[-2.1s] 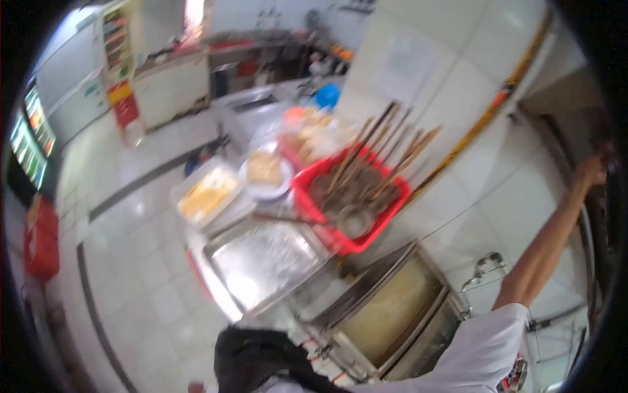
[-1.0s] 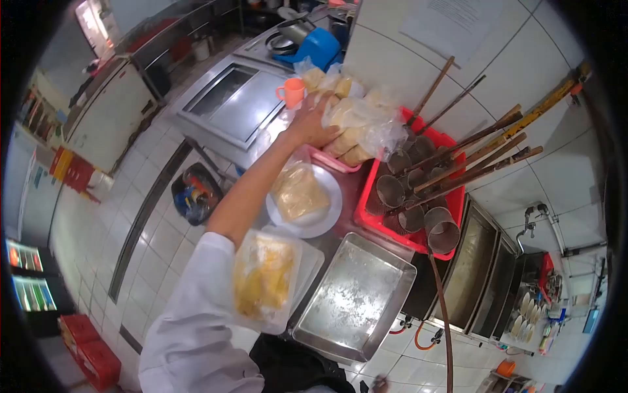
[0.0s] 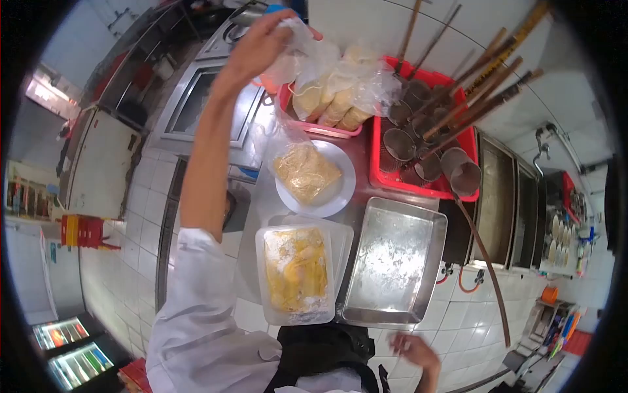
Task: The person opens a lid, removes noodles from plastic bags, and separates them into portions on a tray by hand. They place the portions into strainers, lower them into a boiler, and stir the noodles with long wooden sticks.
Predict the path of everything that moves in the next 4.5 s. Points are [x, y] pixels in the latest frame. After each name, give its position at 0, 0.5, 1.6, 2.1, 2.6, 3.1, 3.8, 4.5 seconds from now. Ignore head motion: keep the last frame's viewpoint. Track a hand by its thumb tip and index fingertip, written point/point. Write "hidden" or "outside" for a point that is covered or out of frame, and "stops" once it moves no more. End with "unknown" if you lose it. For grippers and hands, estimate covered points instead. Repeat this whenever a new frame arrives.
clear plastic bag with a few noodles: [294, 59] [438, 272] [400, 291] [403, 306] [416, 319] [415, 325] [409, 301] [427, 288]
left hand: [285, 33]/[298, 26] [422, 201]/[422, 179] [400, 289]/[404, 299] [408, 299]/[413, 320] [424, 326]/[420, 342] [425, 340]/[418, 351] [410, 298]/[401, 298] [462, 238]/[453, 235]
right hand: [394, 344]/[391, 343] [447, 271]/[438, 251] [424, 289]/[422, 289] [433, 298]/[434, 308] [441, 293]/[430, 292] [450, 310]/[439, 299] [433, 293]/[430, 286] [453, 233]/[450, 224]

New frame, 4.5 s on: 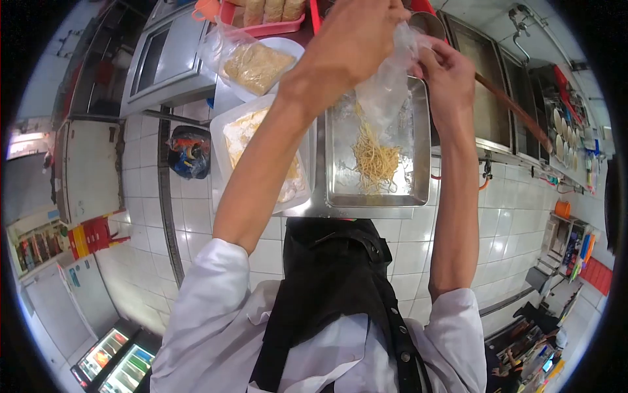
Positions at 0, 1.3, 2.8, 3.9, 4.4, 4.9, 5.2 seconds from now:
clear plastic bag with a few noodles: [387, 84] [222, 176] [189, 160] stops
yellow noodle portion: [376, 162] [376, 162] [376, 162] [419, 158] [375, 180] [377, 176] [367, 90]
yellow noodle portion: hidden [375, 94] [375, 94] [375, 94] [375, 94] [373, 100] [395, 96]
left hand: [403, 13]/[393, 18] [214, 168]/[218, 158] [190, 160]/[184, 158] [366, 120]/[373, 111] [364, 191]/[368, 161] [365, 182]/[365, 155] [359, 100]/[362, 80]
right hand: [413, 49]/[407, 44] [414, 120]/[417, 116] [334, 325]/[338, 324] [414, 161]/[417, 149] [382, 188]/[383, 169] [384, 98]/[380, 87] [405, 106]/[402, 94]

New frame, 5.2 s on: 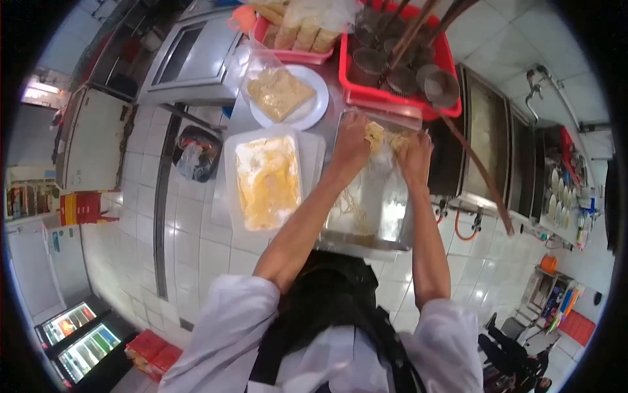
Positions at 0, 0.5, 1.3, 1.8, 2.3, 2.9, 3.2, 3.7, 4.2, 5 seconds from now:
yellow noodle portion: [372, 137] [366, 144] [375, 144] [363, 136] [381, 119] [385, 114] [378, 124] [388, 119] [366, 140] [356, 130]
yellow noodle portion: [398, 144] [405, 151] [408, 167] [408, 167] [408, 167] [408, 167] [408, 167] [408, 167] [416, 162] [414, 151]
left hand: [363, 144]/[370, 126] [360, 150]/[367, 132] [373, 140]/[382, 123] [358, 159]/[352, 131] [373, 146]/[375, 124] [373, 152]/[375, 125] [374, 155]/[375, 130] [374, 144]/[366, 110] [368, 160]/[376, 138] [368, 148]/[371, 137]
right hand: [406, 155]/[406, 143] [414, 159]/[415, 141] [367, 185]/[368, 174] [375, 133]/[378, 120] [397, 90]/[400, 87] [394, 120]/[394, 101] [402, 110]/[399, 95] [408, 116]/[404, 96] [422, 169]/[423, 144] [397, 159]/[401, 145]

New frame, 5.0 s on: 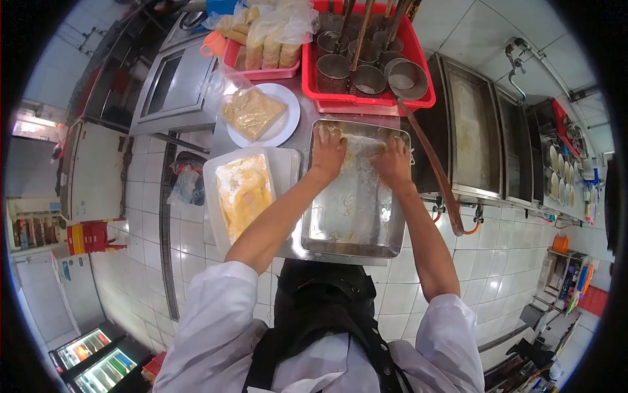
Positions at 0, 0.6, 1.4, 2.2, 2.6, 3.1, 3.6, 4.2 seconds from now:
clear plastic bag full of noodles: [257, 44] [257, 44] [257, 44] [256, 36] [240, 30] [348, 221] [353, 231] [332, 225]
left hand: [342, 155]/[345, 143] [343, 160]/[349, 152] [290, 142]/[285, 120] [250, 13]/[253, 21] outside/[233, 2] [342, 144]/[334, 148] [351, 238]/[350, 225] [326, 219]/[320, 210]
right hand: [373, 161]/[376, 147] [375, 165]/[374, 148] [402, 206]/[402, 204] [363, 242]/[364, 240] [348, 211]/[352, 206] [343, 228]/[346, 221] [358, 245]/[359, 227] [342, 236]/[346, 222]

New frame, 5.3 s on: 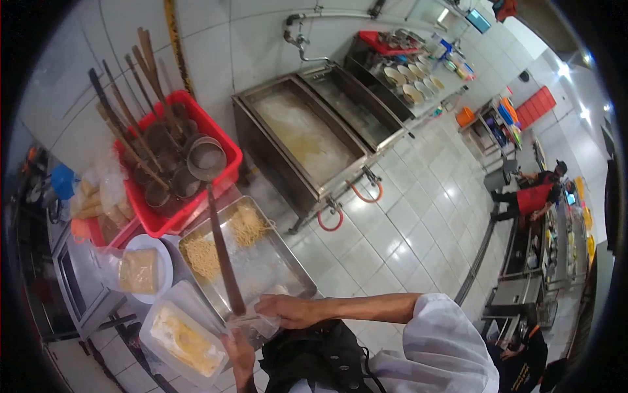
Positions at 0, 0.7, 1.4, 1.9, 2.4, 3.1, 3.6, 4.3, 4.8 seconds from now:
clear plastic bag full of noodles: [250, 324] [268, 319] [263, 315] [261, 310] [253, 303] [274, 311] [275, 319] [257, 335] [250, 331]
left hand: [240, 327]/[243, 320] [259, 339]/[255, 327] [257, 336]/[247, 329] [253, 330]/[240, 323] [256, 311]/[236, 297] [261, 294]/[262, 294] [274, 307]/[275, 302] [258, 330]/[253, 316] [249, 317]/[262, 303]
right hand: [271, 326]/[262, 319] [294, 307]/[280, 307] [307, 298]/[302, 295] [306, 298]/[301, 296] [279, 288]/[266, 273] [272, 288]/[276, 284] [279, 295]/[289, 287] [267, 321]/[260, 293] [241, 323]/[236, 301]

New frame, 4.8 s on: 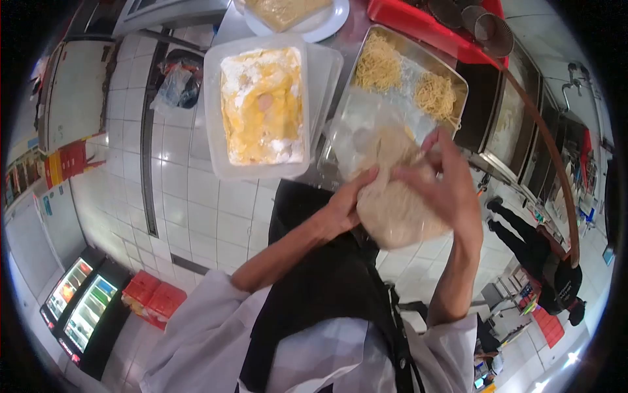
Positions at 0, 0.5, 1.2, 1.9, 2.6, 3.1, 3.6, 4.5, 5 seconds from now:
clear plastic bag full of noodles: [392, 187] [399, 185] [400, 176] [408, 213] [402, 227] [411, 245] [411, 246] hidden outside
pale noodle portion: hidden hidden hidden [372, 123] [377, 106] [381, 119] [351, 132] stops
round pale noodle bundle: [370, 143] [370, 143] [370, 143] [370, 143] [370, 143] [370, 143] [375, 145] [400, 146] [402, 148]
left hand: [375, 161]/[389, 162] [396, 182]/[399, 158] [396, 176]/[402, 156] [409, 220]/[418, 199] [405, 223]/[415, 204] [412, 250]/[424, 227] [409, 258]/[419, 225] unknown
right hand: [402, 173]/[428, 152] [427, 147]/[440, 150] [441, 132]/[454, 151] [374, 117]/[368, 107] [366, 115]/[372, 95] [375, 95]/[379, 87] [391, 138]/[399, 116] [408, 165]/[424, 138] [429, 159]/[434, 139]

